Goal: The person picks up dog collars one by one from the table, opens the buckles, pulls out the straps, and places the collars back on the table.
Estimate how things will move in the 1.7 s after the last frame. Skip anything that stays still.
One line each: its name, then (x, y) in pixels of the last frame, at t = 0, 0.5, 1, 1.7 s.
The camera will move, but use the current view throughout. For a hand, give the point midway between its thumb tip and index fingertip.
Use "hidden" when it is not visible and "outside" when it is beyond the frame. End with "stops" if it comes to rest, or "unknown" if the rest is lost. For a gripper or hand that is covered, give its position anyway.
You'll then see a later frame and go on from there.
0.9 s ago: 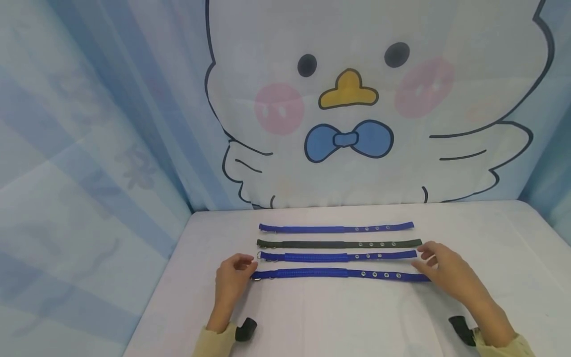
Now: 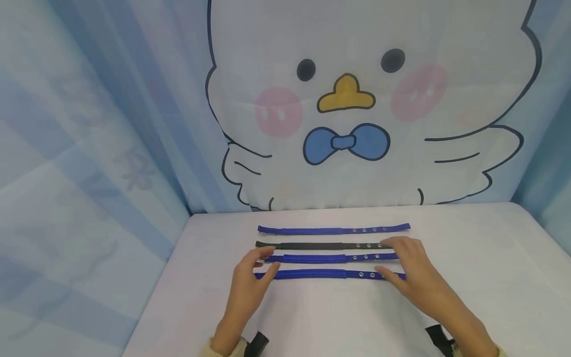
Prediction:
left hand: (279, 254) (293, 262) (301, 271) (311, 282)
right hand: (379, 256) (366, 264) (356, 272) (351, 284)

